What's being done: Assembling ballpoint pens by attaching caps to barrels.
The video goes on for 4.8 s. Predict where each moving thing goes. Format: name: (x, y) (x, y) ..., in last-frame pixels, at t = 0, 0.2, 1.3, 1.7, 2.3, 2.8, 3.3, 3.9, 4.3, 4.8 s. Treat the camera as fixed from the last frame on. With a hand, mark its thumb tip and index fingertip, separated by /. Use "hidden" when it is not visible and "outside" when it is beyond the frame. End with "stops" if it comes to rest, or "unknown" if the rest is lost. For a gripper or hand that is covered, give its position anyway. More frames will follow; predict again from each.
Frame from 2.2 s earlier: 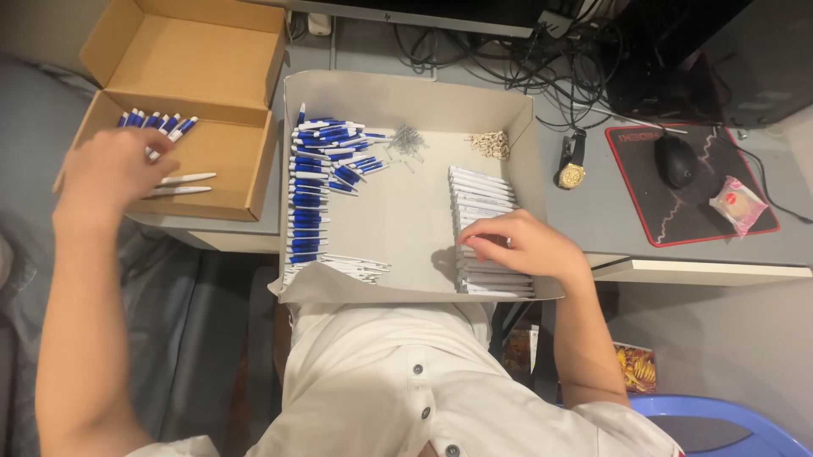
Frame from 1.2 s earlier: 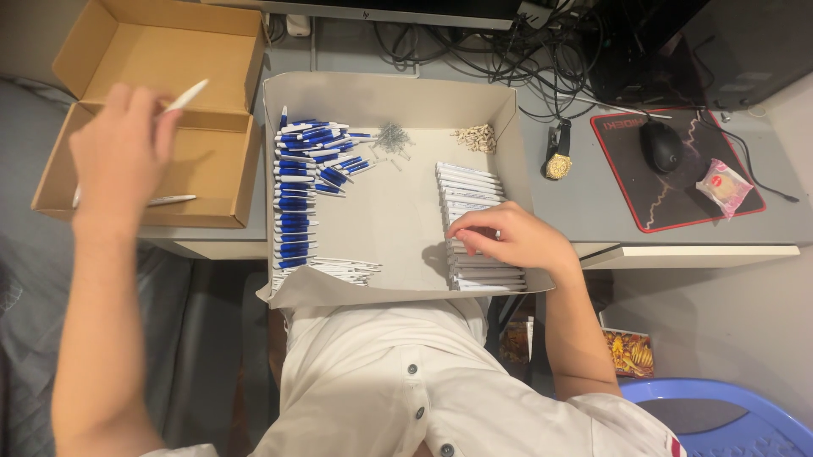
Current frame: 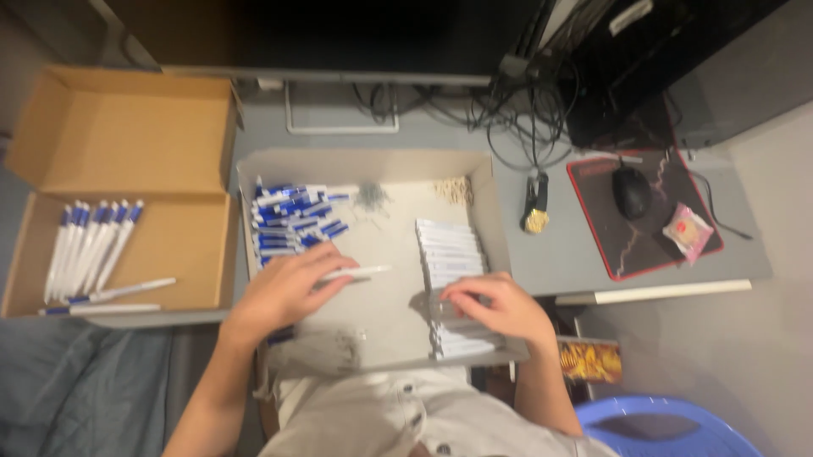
white pen barrel: (360, 272) (359, 266) (357, 269) (356, 265) (362, 278) (369, 284) (376, 290) (395, 297) (408, 306) (411, 310)
blue and white pen cap: hidden hidden hidden hidden hidden (318, 300) (328, 305) (339, 310) (352, 313) (363, 328)
left hand: (346, 279)/(353, 271) (346, 274)/(354, 269) (342, 274)/(348, 272) (343, 271)/(349, 268) (329, 296)/(356, 282) (339, 302)/(354, 285) (339, 301)/(352, 293) (347, 315)/(363, 302) (362, 321)/(367, 312) (354, 343)/(366, 313)
right hand: (454, 294)/(440, 296) (456, 291)/(439, 294) (447, 300)/(434, 305) (449, 304)/(435, 310) (447, 308)/(434, 311) (448, 306)/(433, 313) (448, 315)/(434, 322) (444, 308)/(431, 290) (438, 314)/(433, 306) (443, 305)/(436, 308)

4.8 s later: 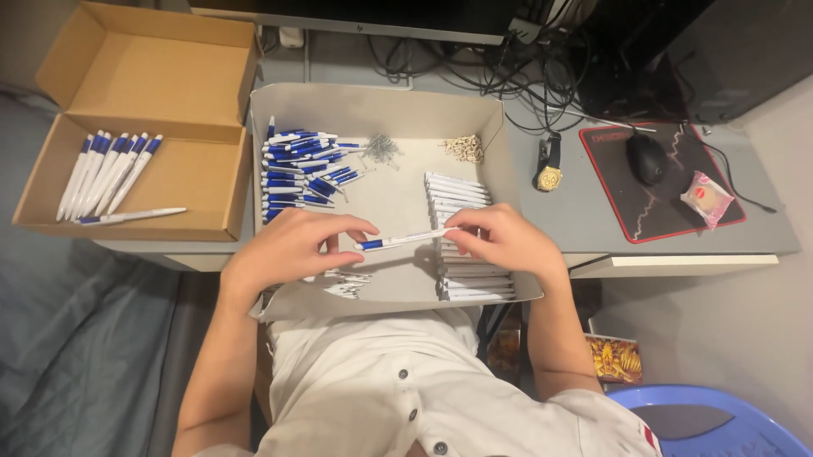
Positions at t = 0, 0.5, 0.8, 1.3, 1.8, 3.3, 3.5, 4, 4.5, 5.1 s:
left hand: (359, 259)/(373, 231) (365, 256)/(381, 239) (366, 261)/(380, 241) (363, 252)/(376, 238) (363, 248)/(377, 249) (362, 250)/(372, 252) (360, 254)/(370, 260) (361, 253)/(372, 235) (363, 251)/(372, 242) (361, 245)/(370, 253)
right hand: (452, 233)/(445, 237) (455, 237)/(462, 265) (453, 231)/(463, 261) (448, 235)/(456, 260) (450, 239)/(454, 256) (445, 241)/(444, 254) (444, 244)/(443, 258) (444, 237)/(448, 256) (446, 240)/(443, 251) (447, 247)/(441, 245)

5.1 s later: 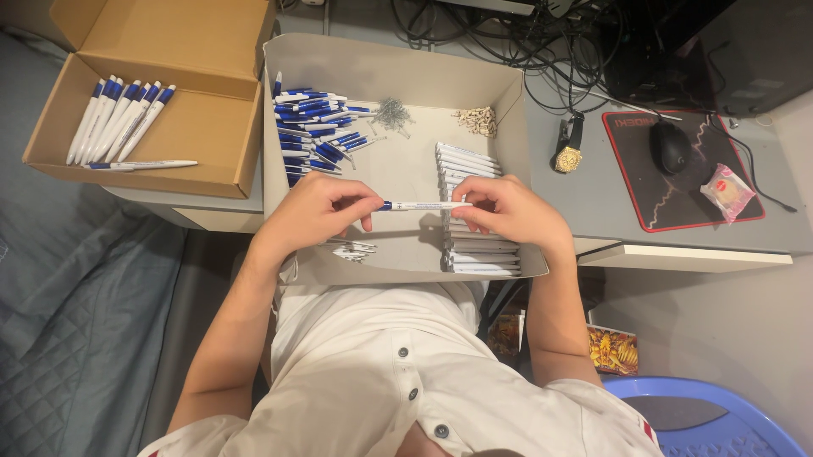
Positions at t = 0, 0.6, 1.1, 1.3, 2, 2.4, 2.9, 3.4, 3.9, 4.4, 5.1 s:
left hand: (374, 203)/(383, 212) (374, 216)/(383, 191) (375, 214)/(384, 199) (375, 210)/(383, 204) (377, 209)/(384, 209) (379, 216)/(387, 192) (374, 213)/(379, 200) (374, 211)/(378, 204) (378, 208)/(382, 210) (378, 202)/(376, 222) (375, 210)/(377, 190)

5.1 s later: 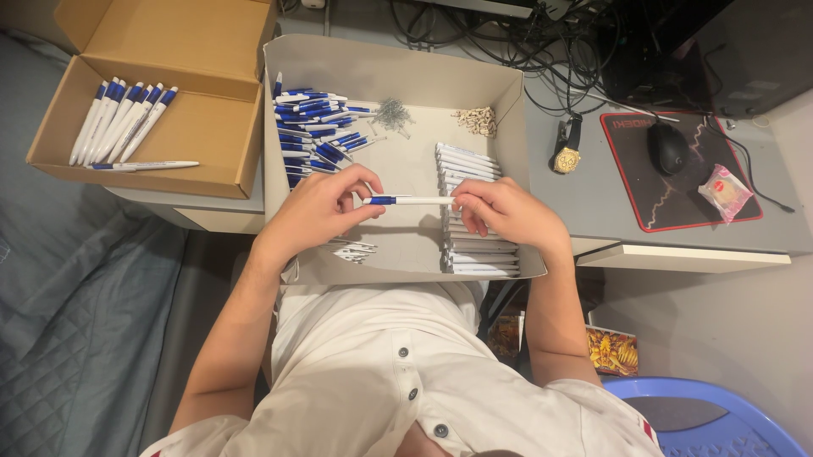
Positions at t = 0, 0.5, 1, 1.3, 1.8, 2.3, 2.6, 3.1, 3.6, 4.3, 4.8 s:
left hand: (376, 210)/(377, 190) (378, 208)/(379, 200) (378, 206)/(379, 211) (376, 202)/(380, 211) (375, 212)/(379, 188) (377, 207)/(380, 195) (378, 207)/(380, 199) (379, 204)/(384, 206) (382, 207)/(391, 190) (374, 209)/(379, 194) (375, 206)/(384, 199)

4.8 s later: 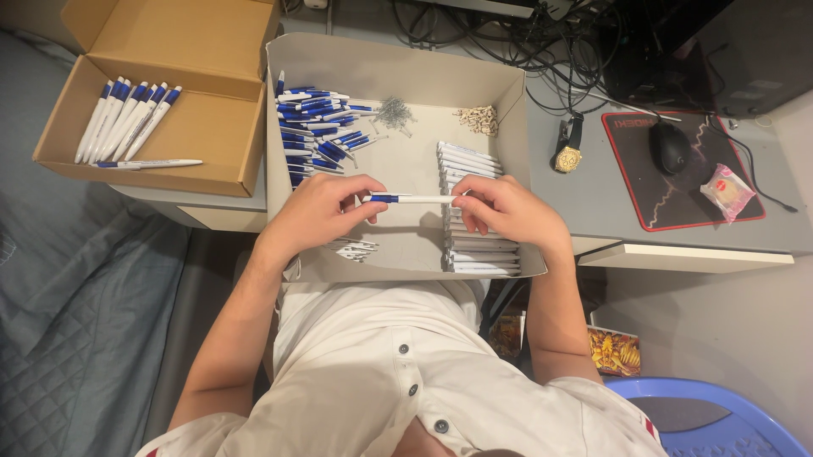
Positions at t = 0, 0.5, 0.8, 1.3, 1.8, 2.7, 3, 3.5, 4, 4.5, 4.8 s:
white pen barrel: (433, 199) (435, 199) (435, 200) (436, 191) (444, 172) (437, 178) stops
blue and white pen cap: (382, 198) (385, 198) (389, 200) (374, 176) (364, 94) (465, 75) (481, 92) (457, 92) (433, 92) (409, 93) (345, 83)
left hand: (376, 206)/(385, 199) (379, 202)/(386, 207) (380, 197)/(379, 218) (367, 177)/(373, 176) (360, 101)/(367, 94) (431, 69)/(434, 75) (457, 78)/(465, 85) (475, 97)/(475, 101) (473, 77)/(473, 86) (387, 74)/(392, 80) (321, 67)/(325, 75)
right hand: (460, 200)/(453, 208) (459, 205)/(455, 203) (458, 208)/(454, 203) (460, 200)/(456, 198) (460, 191)/(462, 191) (458, 196)/(459, 193) stops

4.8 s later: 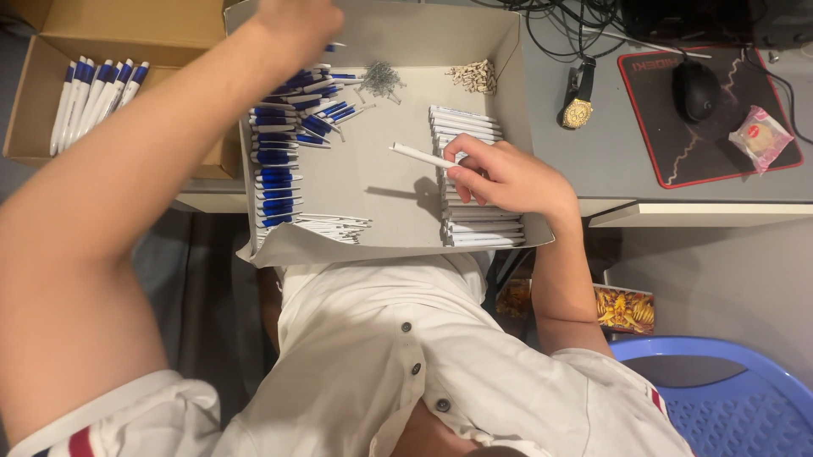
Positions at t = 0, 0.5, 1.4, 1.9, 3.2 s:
white pen barrel: (427, 157) (430, 161) (430, 159) (429, 166) (443, 163)
left hand: (301, 31)/(307, 40) (275, 49)/(274, 52) (321, 91)/(331, 100) (380, 172)/(364, 172) (350, 186)/(337, 194)
right hand: (451, 171)/(454, 170) (452, 175)/(455, 174) (454, 171)/(456, 173) (462, 172)/(455, 169) (418, 165)/(418, 172)

